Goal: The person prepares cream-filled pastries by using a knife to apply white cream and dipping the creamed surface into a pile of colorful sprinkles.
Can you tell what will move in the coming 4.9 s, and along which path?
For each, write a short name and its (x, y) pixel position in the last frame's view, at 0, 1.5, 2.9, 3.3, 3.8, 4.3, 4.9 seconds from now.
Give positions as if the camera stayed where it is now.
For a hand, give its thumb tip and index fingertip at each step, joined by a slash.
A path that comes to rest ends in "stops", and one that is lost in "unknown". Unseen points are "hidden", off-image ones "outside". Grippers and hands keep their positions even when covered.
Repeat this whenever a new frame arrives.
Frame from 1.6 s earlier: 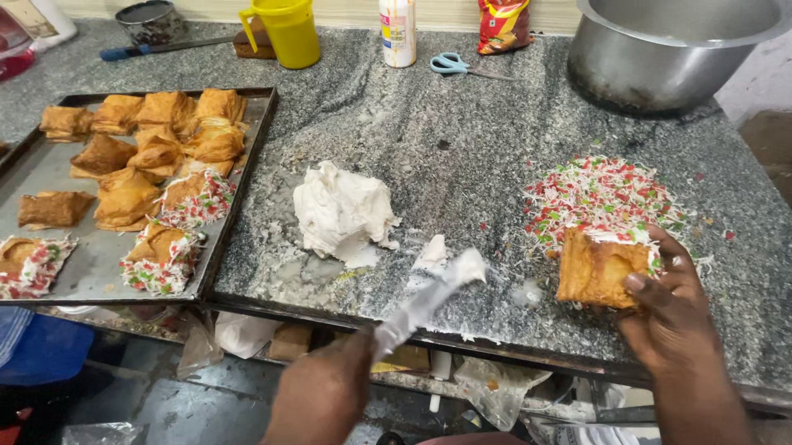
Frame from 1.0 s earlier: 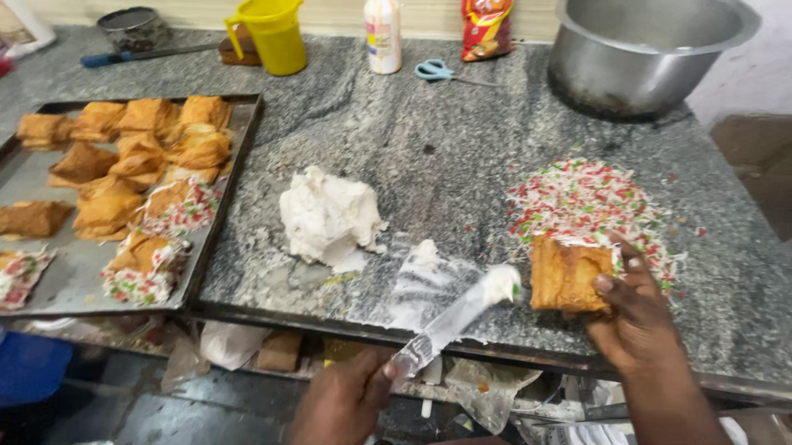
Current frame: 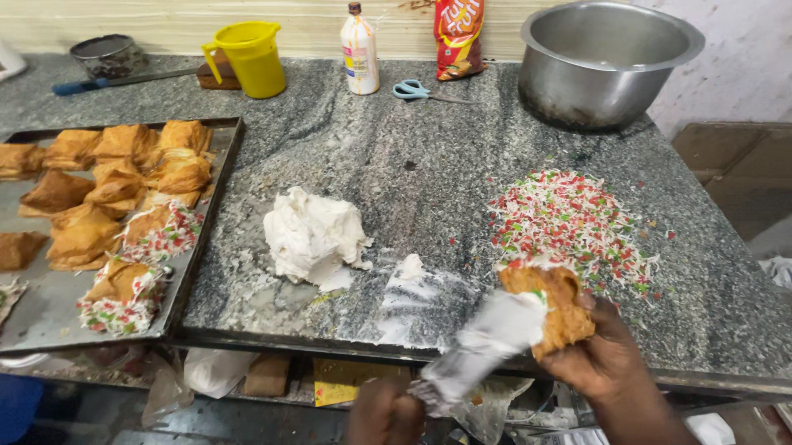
long metal palette knife: (476, 350) (502, 350) (410, 325) (413, 326) (403, 308) (457, 204) (489, 184)
puff pastry with cream and sprinkles: (551, 305) (573, 279) (647, 192) (555, 192) (533, 187) (543, 252) (569, 272)
left hand: (406, 402)/(414, 390) (433, 412)/(427, 394) (383, 406)/(380, 387) (377, 406)/(371, 390) (398, 391)/(374, 363) (546, 268)/(452, 233) (483, 263)/(458, 236)
right hand: (584, 298)/(539, 274) (597, 284)/(565, 253) (630, 205)/(702, 139) (548, 213)/(573, 148) (528, 205)/(554, 136) (556, 270)/(600, 232) (613, 286)/(581, 233)

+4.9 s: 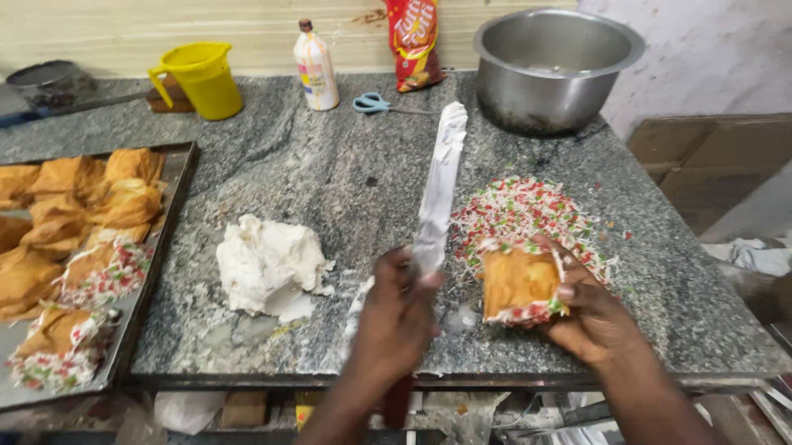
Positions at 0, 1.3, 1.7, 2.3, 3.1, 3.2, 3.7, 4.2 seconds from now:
long metal palette knife: (436, 204) (429, 315) (428, 381) (449, 352) (403, 376) (368, 363) stops
puff pastry with cream and sprinkles: (521, 284) (527, 293) (541, 315) (520, 329) (557, 271) (565, 228) (513, 185) (489, 198)
left hand: (435, 283)/(411, 257) (373, 396)/(372, 383) (358, 415)/(344, 406) (378, 415)/(369, 409) (328, 415)/(323, 412) (315, 425)/(305, 401) (311, 419)/(309, 434) (318, 437)/(309, 420)
right hand: (559, 298)/(531, 244) (568, 298)/(510, 256) (589, 313)/(516, 274) (560, 331)/(494, 271) (594, 278)/(561, 224) (580, 233)/(613, 179) (511, 210)/(525, 147) (495, 223)/(485, 155)

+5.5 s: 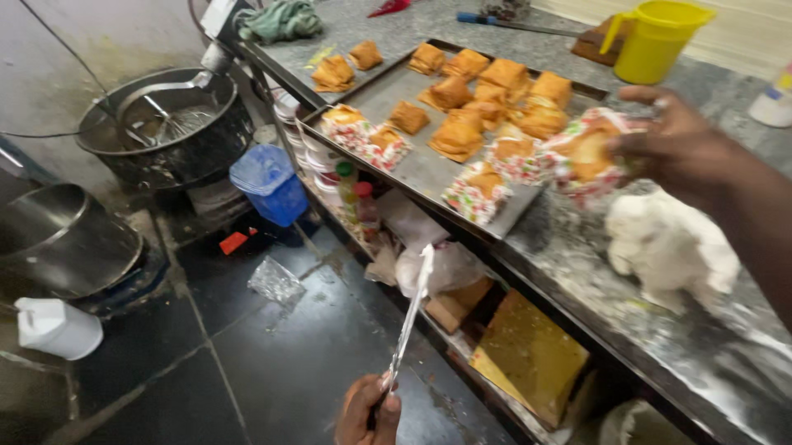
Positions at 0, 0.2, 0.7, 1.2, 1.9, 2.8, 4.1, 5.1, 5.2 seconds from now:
long metal palette knife: (410, 316) (359, 316) (315, 274) (314, 187) (310, 156) (306, 166) (280, 183) (466, 336) (486, 360)
puff pastry with cream and sprinkles: (590, 155) (455, 140) (426, 160) stops
square golden puff pastry: (427, 58) (427, 58) (427, 58) (427, 58) (427, 58) (427, 58) (402, 20) outside outside
left hand: (395, 399)/(388, 381) (348, 373)/(347, 365) (313, 313)/(322, 319) (290, 235)/(288, 228) (281, 195)/(281, 188) (278, 203)/(280, 198) (291, 207)/(299, 212) (394, 352)/(410, 333) (404, 378)/(424, 359)
right hand: (615, 147)/(626, 100) (462, 133)/(474, 94) (431, 151)/(437, 124) (403, 131)/(401, 96) (399, 135)/(411, 108) (396, 109)/(414, 118) (398, 44)/(417, 8) outside outside

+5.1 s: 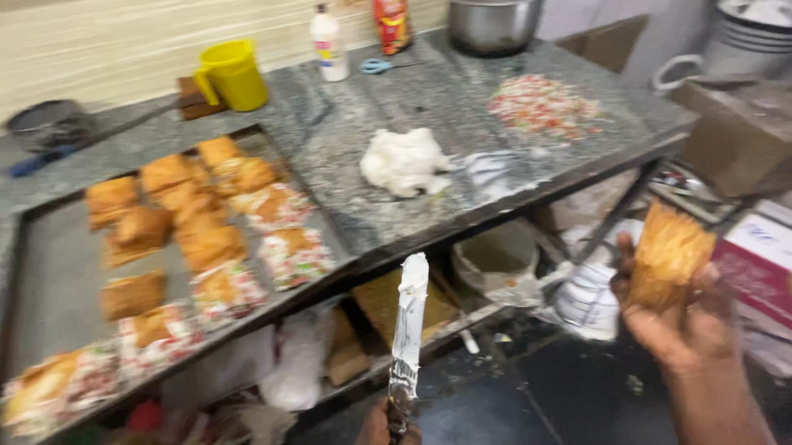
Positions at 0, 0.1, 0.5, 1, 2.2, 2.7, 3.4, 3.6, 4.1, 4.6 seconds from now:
long metal palette knife: (407, 331) (434, 321) (504, 236) (483, 169) (484, 175) (475, 255) (537, 218) (557, 197) (507, 178) (481, 260)
square golden puff pastry: (668, 257) (693, 277) (658, 257) (648, 181) (613, 171) (616, 172) (628, 165) (642, 162) (634, 168) (623, 165)
left hand: (399, 415)/(386, 389) (430, 409)/(417, 381) (499, 296)/(484, 301) (501, 215)/(489, 229) (520, 221)/(519, 228) (492, 291)/(488, 302) (543, 262)/(530, 275) (569, 241)/(562, 262) (532, 236)/(520, 223) (514, 323)/(497, 305)
right hand: (711, 272)/(662, 233) (750, 286)/(680, 253) (702, 259)/(663, 243) (685, 174)/(641, 175) (644, 158)/(597, 161) (644, 158)/(602, 162) (657, 152)/(613, 156) (672, 149)/(627, 152) (662, 154)/(622, 159) (653, 152)/(610, 155)

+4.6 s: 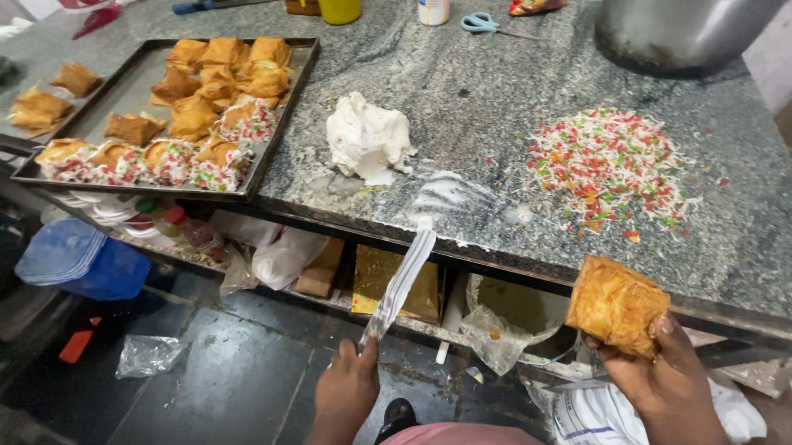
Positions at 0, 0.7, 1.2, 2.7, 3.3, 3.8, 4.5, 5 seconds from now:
long metal palette knife: (398, 287) (385, 262) (391, 202) (453, 272) (408, 289) (438, 259) (362, 191) (385, 234)
square golden puff pastry: (616, 307) (608, 306) (605, 313) (620, 325) (628, 322) (636, 323) (639, 326) (614, 314)
left hand: (370, 363)/(372, 336) (344, 327)/(334, 309) (363, 249)/(353, 251) (401, 358)/(406, 321) (371, 349)/(358, 353) (393, 313)/(378, 322) (326, 227)/(319, 236) (322, 308)/(339, 265)
right hand: (666, 321)/(627, 283) (654, 322)/(619, 281) (652, 327)/(621, 294) (662, 338)/(630, 305) (676, 337)/(638, 298) (685, 338)/(650, 297) (689, 341)/(649, 299) (661, 328)/(630, 289)

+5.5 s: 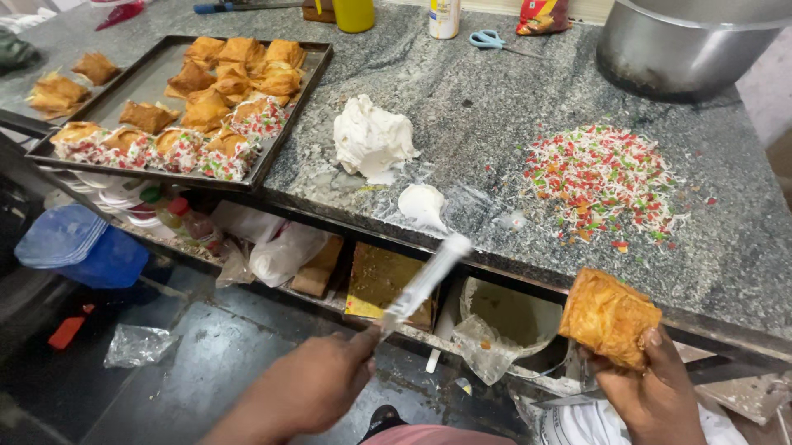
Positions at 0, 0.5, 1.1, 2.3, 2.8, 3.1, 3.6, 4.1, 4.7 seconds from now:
long metal palette knife: (423, 283) (421, 231) (386, 263) (380, 290) (439, 282) (367, 227) (443, 260) (438, 263) (380, 219)
square golden puff pastry: (609, 318) (619, 318) (618, 300) (620, 309) (637, 320) (633, 320) (599, 311) (616, 300) (625, 300)
left hand: (371, 364)/(376, 328) (401, 306)/(395, 270) (347, 346)/(354, 311) (345, 350)/(330, 365) (391, 320)/(377, 328) (335, 272)/(321, 276) (395, 299)/(382, 294) (376, 324)/(399, 303) (344, 266)/(340, 268)
right hand: (653, 332)/(625, 297) (667, 336)/(631, 295) (666, 311)/(632, 282) (675, 321)/(632, 284) (694, 335)/(647, 295) (687, 341)/(652, 297) (640, 333)/(618, 293) (663, 314)/(635, 279) (674, 313)/(641, 280)

